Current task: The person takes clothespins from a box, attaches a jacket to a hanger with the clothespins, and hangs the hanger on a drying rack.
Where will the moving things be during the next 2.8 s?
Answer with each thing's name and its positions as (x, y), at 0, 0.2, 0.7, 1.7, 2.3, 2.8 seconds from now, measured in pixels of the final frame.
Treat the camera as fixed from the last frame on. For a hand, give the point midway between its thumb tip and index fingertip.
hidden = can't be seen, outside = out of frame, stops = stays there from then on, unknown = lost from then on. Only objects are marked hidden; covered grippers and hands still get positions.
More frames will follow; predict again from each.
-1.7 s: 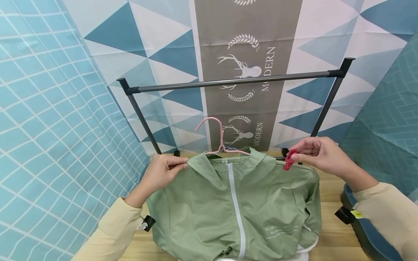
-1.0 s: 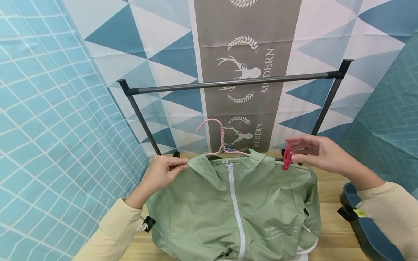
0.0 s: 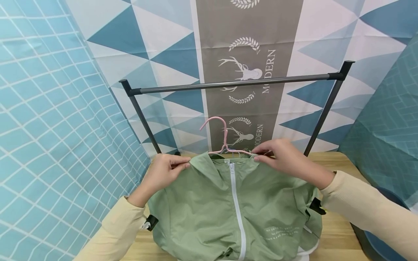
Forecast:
green and white jacket: (236, 207) (236, 207) (238, 204) (246, 184) (267, 150) (265, 131)
pink hanger: (225, 145) (227, 146) (228, 140) (253, 105) (292, 54) (288, 18)
red clothespin: hidden hidden hidden (174, 134) (199, 84) (187, 60)
left hand: (186, 164) (187, 165) (190, 160) (163, 179) (187, 197) (227, 206)
right hand: (251, 158) (250, 160) (252, 153) (280, 121) (321, 78) (319, 47)

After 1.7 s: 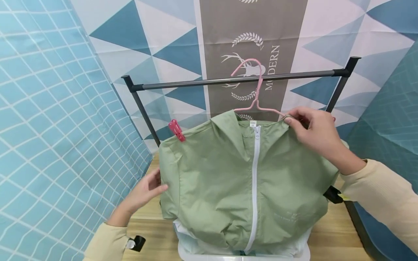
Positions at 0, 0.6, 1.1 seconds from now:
green and white jacket: (248, 181) (269, 147) (268, 128)
pink hanger: (256, 102) (297, 49) (294, 13)
red clothespin: (176, 130) (202, 81) (190, 56)
left hand: (165, 176) (190, 194) (229, 203)
right hand: (284, 118) (326, 75) (325, 42)

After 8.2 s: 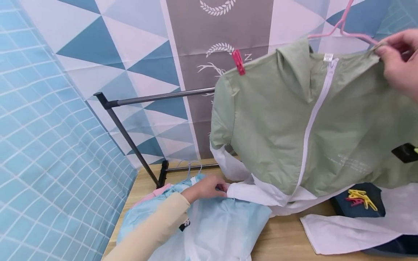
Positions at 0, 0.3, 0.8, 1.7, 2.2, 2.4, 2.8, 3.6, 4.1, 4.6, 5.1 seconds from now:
green and white jacket: (308, 138) (301, 155) (298, 169) (302, 158) (303, 159) (300, 161) (298, 161) (293, 170) (290, 166) (295, 168) (287, 165)
pink hanger: hidden (317, 63) (300, 95) (321, 74) (325, 74) (320, 81) (319, 86) (300, 103) (300, 101) (301, 103) (293, 100)
red clothespin: hidden (417, 88) (381, 116) (396, 109) (400, 111) (392, 117) (385, 124) (350, 143) (333, 156) (359, 133) (347, 123)
red clothespin: hidden (233, 92) (238, 114) (252, 93) (255, 92) (254, 94) (258, 94) (248, 102) (250, 100) (252, 109) (239, 111)
left hand: (224, 196) (223, 196) (224, 194) (248, 185) (229, 168) (222, 158) (239, 152) unknown

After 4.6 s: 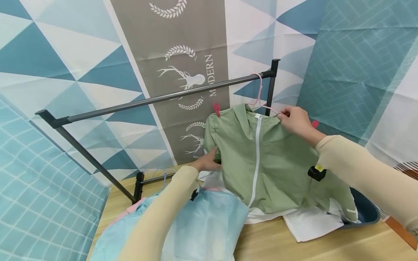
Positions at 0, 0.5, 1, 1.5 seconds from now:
green and white jacket: (261, 165) (254, 163) (245, 159) (251, 160)
pink hanger: (259, 100) (252, 98) (244, 98) (246, 100)
red clothespin: (315, 125) (305, 116) (290, 113) (295, 126)
red clothespin: (217, 109) (205, 112) (194, 110) (200, 108)
left hand: (216, 156) (210, 158) (206, 159) (204, 163)
right hand: (276, 114) (272, 108) (261, 108) (288, 112)

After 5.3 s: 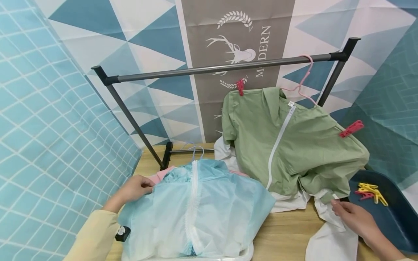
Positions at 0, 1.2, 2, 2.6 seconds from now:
light blue jacket: (195, 208) (191, 197) (200, 195) (200, 195)
blue hanger: (197, 154) (198, 120) (205, 119) (205, 119)
left hand: (148, 190) (123, 161) (132, 165) (126, 164)
right hand: (331, 204) (247, 157) (254, 151) (268, 154)

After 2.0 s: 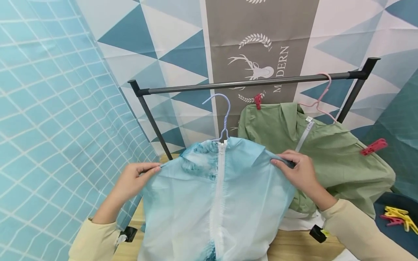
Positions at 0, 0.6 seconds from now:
right hand: (271, 161) (284, 165)

